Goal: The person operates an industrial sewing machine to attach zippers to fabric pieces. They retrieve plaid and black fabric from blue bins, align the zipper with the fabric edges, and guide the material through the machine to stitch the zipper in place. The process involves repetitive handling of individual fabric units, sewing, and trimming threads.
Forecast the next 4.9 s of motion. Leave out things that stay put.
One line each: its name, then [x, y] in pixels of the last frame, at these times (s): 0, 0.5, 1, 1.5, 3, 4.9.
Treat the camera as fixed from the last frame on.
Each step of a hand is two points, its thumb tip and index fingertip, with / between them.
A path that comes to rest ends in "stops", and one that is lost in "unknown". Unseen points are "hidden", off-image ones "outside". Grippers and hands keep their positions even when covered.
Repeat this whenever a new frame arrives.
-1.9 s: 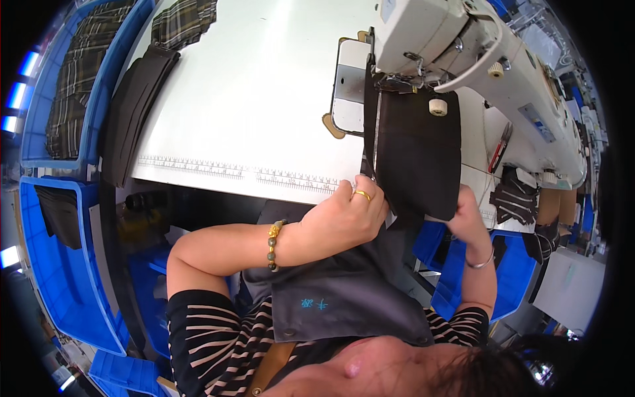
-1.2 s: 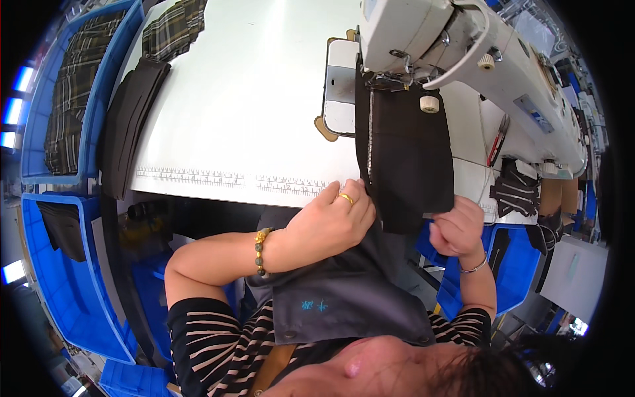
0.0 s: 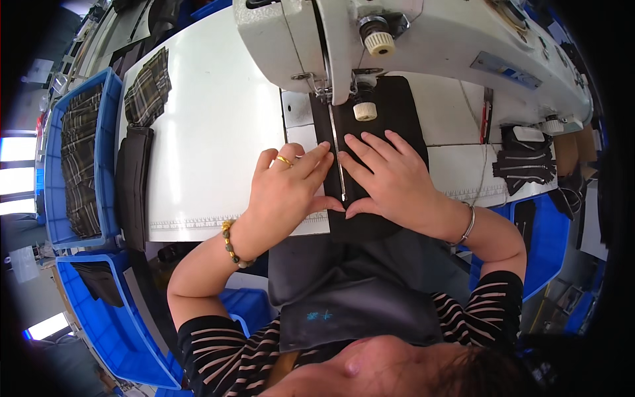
black fabric panel with zipper: [369, 154] [357, 144] [352, 136] [358, 113] [355, 130] [364, 121]
left hand: [330, 207]/[327, 155] [327, 166]/[319, 118] [329, 172]/[329, 133] [329, 163]/[329, 128] [333, 151]/[331, 123] [335, 135]/[336, 110]
right hand: [351, 210]/[345, 154] [344, 172]/[343, 125] [346, 177]/[344, 134] [350, 182]/[344, 139] [364, 122]/[357, 108] unknown

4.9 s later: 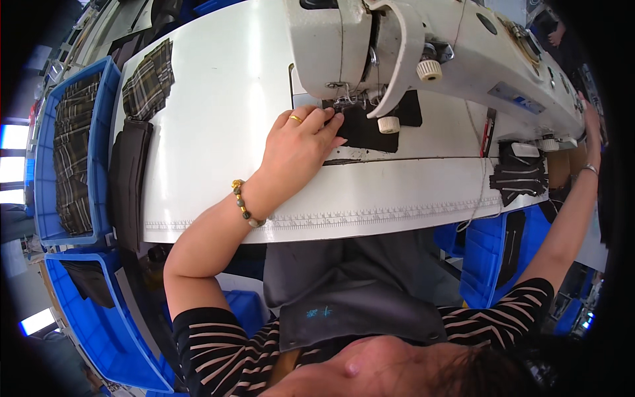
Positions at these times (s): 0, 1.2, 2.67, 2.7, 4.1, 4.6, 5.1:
black fabric panel with zipper: [367, 129] [362, 127] [375, 151] [373, 151] [366, 146] [381, 149] [380, 149]
left hand: [338, 141]/[341, 117] [336, 138]/[336, 115] [335, 164]/[330, 127] [336, 165]/[331, 127] [332, 158]/[325, 119] stops
right hand: [585, 97]/[581, 100] [577, 125]/[575, 122] [353, 168]/[353, 133] [353, 169]/[354, 132] [348, 163]/[353, 132] [383, 89]/[382, 80] [385, 109]/[401, 110]

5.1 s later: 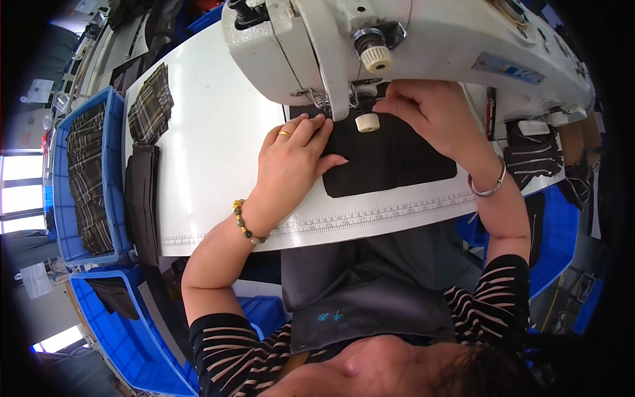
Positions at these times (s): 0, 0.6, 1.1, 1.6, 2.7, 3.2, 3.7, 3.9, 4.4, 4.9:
black fabric panel with zipper: [382, 147] [385, 132] [371, 212] [360, 224] [376, 223] [378, 221] [333, 215] [331, 216] [341, 230] [340, 236]
red-handled thread snips: [490, 113] [490, 113] [490, 113] [490, 113] [335, 182] [418, 154] [478, 134] stops
left hand: [339, 160]/[327, 122] [344, 167]/[344, 135] [335, 251]/[337, 224] [329, 259]/[328, 238] [345, 209]/[320, 210] [342, 212]/[318, 215] [272, 202]/[255, 211] [279, 197]/[253, 186] [342, 210]/[341, 205] [335, 221]/[348, 222]

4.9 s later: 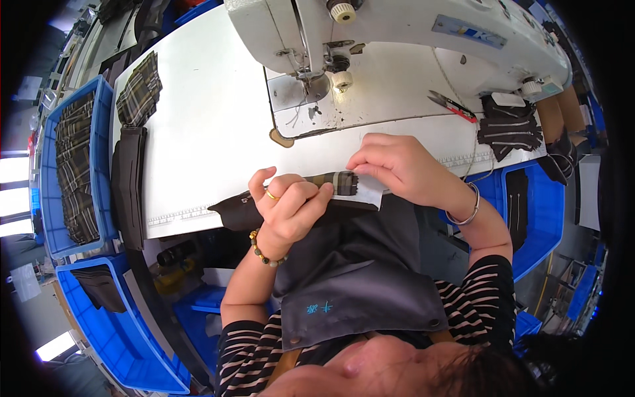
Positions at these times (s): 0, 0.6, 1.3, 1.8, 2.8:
black fabric panel with zipper: [322, 206] [327, 204] [323, 185] [343, 200] [517, 204]
left hand: [317, 189]/[330, 188] [323, 187]/[330, 185] [314, 150]/[319, 139] [338, 173]/[342, 162] [278, 168]/[272, 158]
right hand: [359, 172]/[355, 167] [360, 160]/[360, 159] [371, 145]/[359, 144] [356, 186]/[355, 167] [524, 170]/[526, 168]

